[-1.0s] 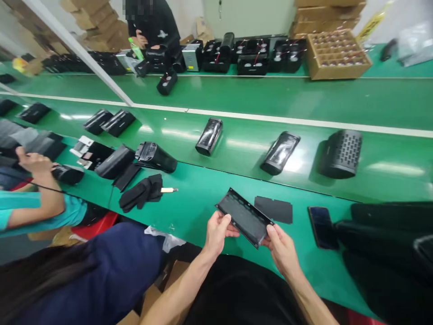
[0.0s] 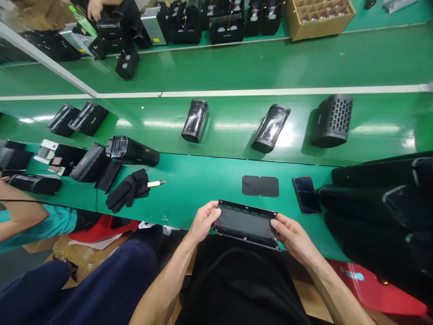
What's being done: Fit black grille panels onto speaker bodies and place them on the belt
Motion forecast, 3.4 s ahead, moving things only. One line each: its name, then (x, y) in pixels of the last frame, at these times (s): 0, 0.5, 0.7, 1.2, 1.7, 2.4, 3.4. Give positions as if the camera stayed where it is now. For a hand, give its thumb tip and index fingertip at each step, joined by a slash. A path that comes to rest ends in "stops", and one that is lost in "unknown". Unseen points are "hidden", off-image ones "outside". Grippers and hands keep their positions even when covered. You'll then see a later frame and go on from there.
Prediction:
black curved grille panel: (246, 225) (247, 224) (247, 223) (247, 223) (248, 224) (251, 218) (251, 215)
left hand: (220, 210)/(223, 207) (222, 212)/(224, 205) (222, 212)/(225, 205) (222, 213)/(225, 206) (222, 214)/(225, 205) (227, 219)/(227, 203) (228, 208)/(228, 201)
right hand: (270, 220)/(275, 229) (270, 217)/(275, 228) (271, 217)/(275, 227) (269, 215)/(275, 225) (271, 216)/(272, 222) (274, 214)/(270, 215) (273, 210)/(269, 213)

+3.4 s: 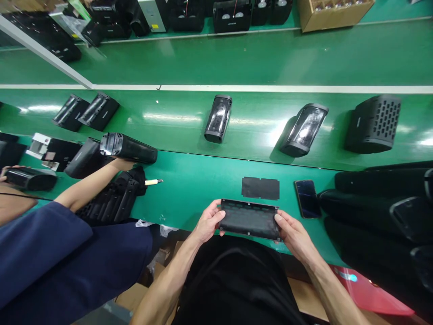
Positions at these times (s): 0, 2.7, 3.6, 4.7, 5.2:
black curved grille panel: (250, 219) (224, 213) (235, 231) hidden hidden
black speaker body: (304, 130) (239, 229) (235, 246) (260, 281) (258, 261)
left hand: (226, 211)/(227, 203) (209, 201)/(240, 202) (229, 213)/(247, 206) (231, 253)/(232, 220) (228, 243)/(227, 218)
right hand: (274, 215)/(269, 217) (256, 221)/(268, 188) (250, 227)/(264, 195) (286, 279)/(287, 244) (283, 256)/(281, 232)

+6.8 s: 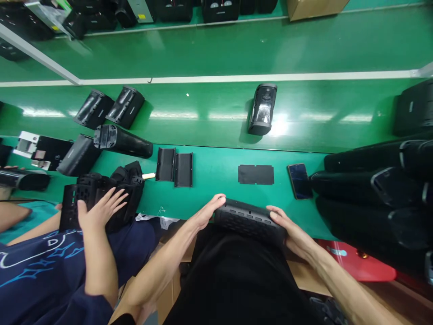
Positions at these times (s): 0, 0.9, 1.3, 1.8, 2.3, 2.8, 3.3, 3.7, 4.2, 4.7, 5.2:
black curved grille panel: hidden (252, 195) (264, 171) (289, 147) (319, 120) (353, 88) stops
black speaker body: (249, 223) (253, 196) (264, 166) (305, 130) (348, 92) stops
black curved grille panel: (183, 170) (183, 170) (183, 170) (183, 170) (188, 171) (236, 180) (242, 207) stops
left hand: (131, 196)/(162, 188) (212, 198)/(214, 188) (231, 185)/(231, 169) (181, 181)/(182, 181) (184, 187)/(186, 191) (223, 197)/(225, 202) (217, 193)/(221, 196) (222, 198)/(224, 196) (223, 200)/(225, 196) (224, 202)/(226, 197) (222, 197)/(225, 197)
right hand: (271, 210)/(267, 207) (269, 219)/(265, 208) (278, 209)/(272, 198) unknown

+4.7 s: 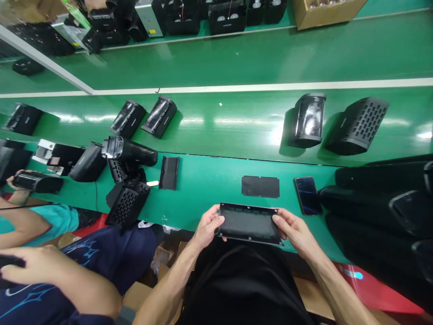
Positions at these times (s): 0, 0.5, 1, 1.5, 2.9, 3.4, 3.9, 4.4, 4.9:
black curved grille panel: (250, 224) (249, 224) (252, 224) (251, 223) (225, 181) (211, 171) (211, 184) (213, 212) (220, 223)
black speaker body: (307, 121) (307, 121) (307, 121) (307, 121) (307, 121) (277, 129) (251, 136) (126, 288) outside
left hand: (226, 217)/(228, 210) (225, 212)/(228, 211) (227, 224)/(229, 208) (227, 222)/(229, 207) (204, 187)/(223, 181) (193, 174)/(228, 173) (195, 179)/(229, 175) (206, 194)/(240, 187) (211, 203)/(242, 190)
right hand: (272, 215)/(273, 219) (272, 213)/(272, 219) (275, 218)/(270, 209) (274, 216)/(269, 209) (307, 152)/(299, 154) unknown

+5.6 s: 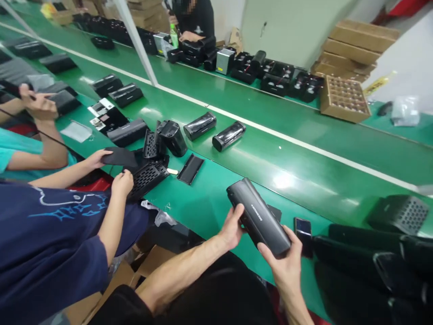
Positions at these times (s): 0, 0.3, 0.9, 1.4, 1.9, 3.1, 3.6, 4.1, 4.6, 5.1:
black curved grille panel: hidden hidden (260, 250) (269, 228) hidden (263, 243) (261, 237) (264, 239) (262, 234) (320, 175)
black speaker body: (259, 218) (265, 251) (260, 244) (266, 231) (264, 234) (262, 238) (260, 237) (264, 232) (264, 225) (315, 174)
left hand: (236, 203)/(241, 204) (235, 245)/(236, 210) (240, 223)/(232, 214) (239, 208)/(235, 206) (242, 251)/(249, 225) (237, 223)/(233, 216) (236, 221)/(231, 221) (235, 225)/(233, 216) (230, 219)/(231, 214) (196, 167)/(194, 166)
right hand: (261, 242)/(283, 228) (280, 288)/(286, 261) (273, 254)/(270, 248) (278, 245)/(270, 242) (293, 242)/(276, 223) (273, 248)/(270, 242) (270, 243)/(269, 244) (272, 248)/(272, 240) (265, 258)/(271, 235) (315, 196)/(311, 199)

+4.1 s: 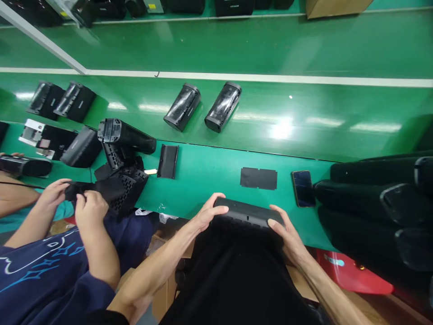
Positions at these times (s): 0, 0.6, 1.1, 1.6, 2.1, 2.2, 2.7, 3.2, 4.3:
black curved grille panel: (247, 231) (245, 223) (309, 121) (338, 116) stops
black speaker body: (248, 220) (247, 212) (302, 122) (330, 118) stops
black curved grille panel: (168, 162) (168, 162) (168, 162) (182, 166) (243, 193) (248, 201) (247, 217) (247, 217) (247, 210)
left hand: (226, 210)/(225, 198) (222, 204)/(223, 195) (171, 161)/(171, 159) (174, 160)/(173, 164) (216, 185)/(220, 192) (208, 184)/(219, 194) (220, 202)/(223, 204) (221, 205)/(220, 203) (226, 200)/(225, 200)
right hand: (269, 218)/(270, 207) (264, 229)/(268, 202) (310, 145)/(305, 148) unknown

